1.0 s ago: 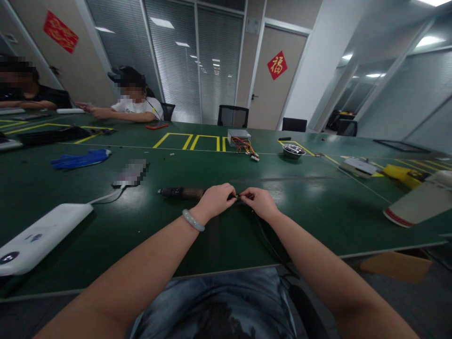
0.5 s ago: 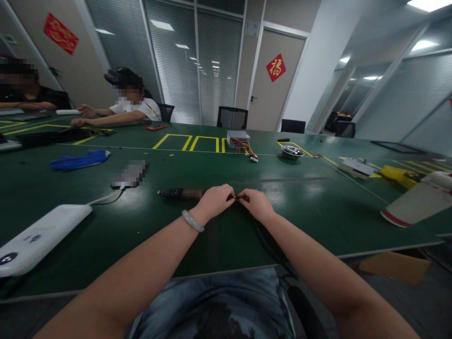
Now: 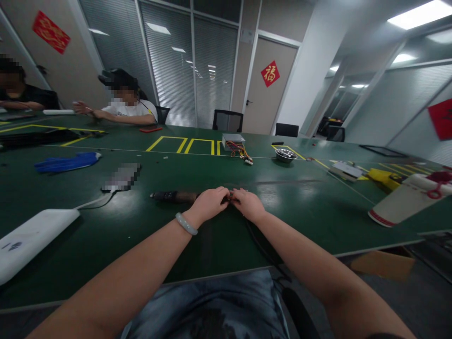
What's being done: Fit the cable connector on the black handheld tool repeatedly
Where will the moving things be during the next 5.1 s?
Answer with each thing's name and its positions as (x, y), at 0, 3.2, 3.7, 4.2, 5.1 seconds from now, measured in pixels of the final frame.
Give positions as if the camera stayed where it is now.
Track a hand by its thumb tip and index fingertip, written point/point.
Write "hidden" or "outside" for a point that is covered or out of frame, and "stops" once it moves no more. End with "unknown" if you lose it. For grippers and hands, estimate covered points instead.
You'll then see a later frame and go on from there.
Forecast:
black handheld electric screwdriver: (192, 197) (338, 195) (338, 195) (334, 195) (184, 196)
black cable with connector: (235, 197) (372, 220) (372, 220) (325, 214) (239, 201)
right hand: (234, 201)/(232, 200) (204, 232)/(199, 210) (256, 186)/(258, 178) (339, 204)/(350, 201) (208, 204)/(207, 190)

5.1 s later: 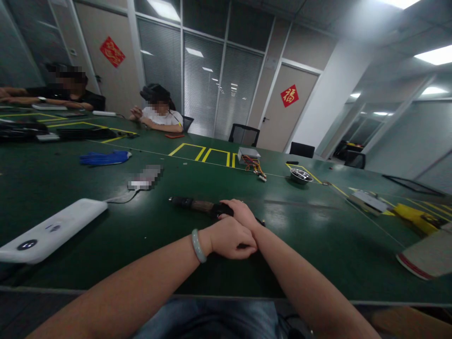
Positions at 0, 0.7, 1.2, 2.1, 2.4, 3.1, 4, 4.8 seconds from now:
black handheld electric screwdriver: (206, 207) (211, 208) (213, 202) (217, 206) (217, 207) (215, 207) stops
black cable with connector: (260, 222) (269, 219) (261, 208) (259, 218) (258, 218) (254, 220) stops
left hand: (251, 251)/(254, 251) (244, 224)/(246, 214) (235, 216)/(243, 211) (236, 219)/(241, 213) (239, 219)/(241, 214) stops
right hand: (222, 217)/(221, 202) (271, 216)/(270, 216) (263, 201)/(263, 203) (252, 220)/(252, 219) (249, 218)/(249, 217) stops

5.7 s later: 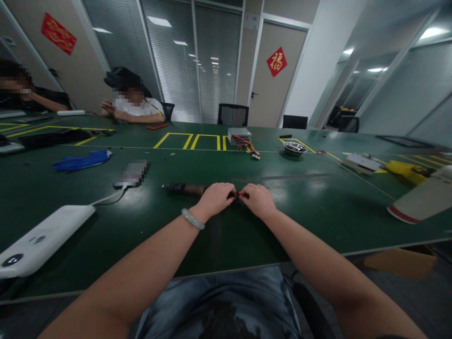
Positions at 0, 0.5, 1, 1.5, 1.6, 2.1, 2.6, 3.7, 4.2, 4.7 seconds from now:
black handheld electric screwdriver: (199, 190) (199, 191) (218, 186) (335, 193) (350, 193) (342, 192) (342, 192) (340, 188) (317, 185) (288, 187)
black cable with connector: (242, 195) (242, 194) (258, 187) (372, 215) (391, 220) (379, 216) (379, 216) hidden (366, 216) (326, 208)
left hand: (235, 198)/(235, 195) (234, 197)/(235, 191) (231, 197)/(238, 181) (240, 204)/(242, 192) (240, 205)/(242, 192) (240, 206)/(242, 193) (242, 218)/(253, 209) unknown
right hand: (241, 196)/(242, 196) (240, 194)/(240, 195) (258, 185)/(258, 185) unknown

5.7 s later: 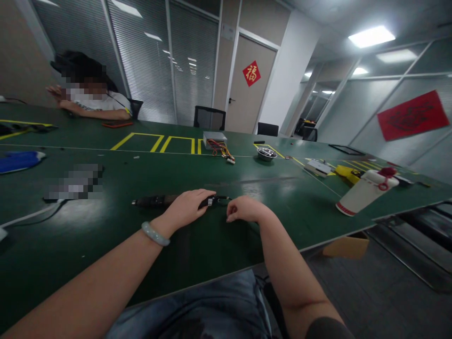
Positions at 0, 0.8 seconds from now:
black cable with connector: (227, 200) (233, 208)
right hand: (229, 223)/(230, 218) (240, 216)/(238, 213)

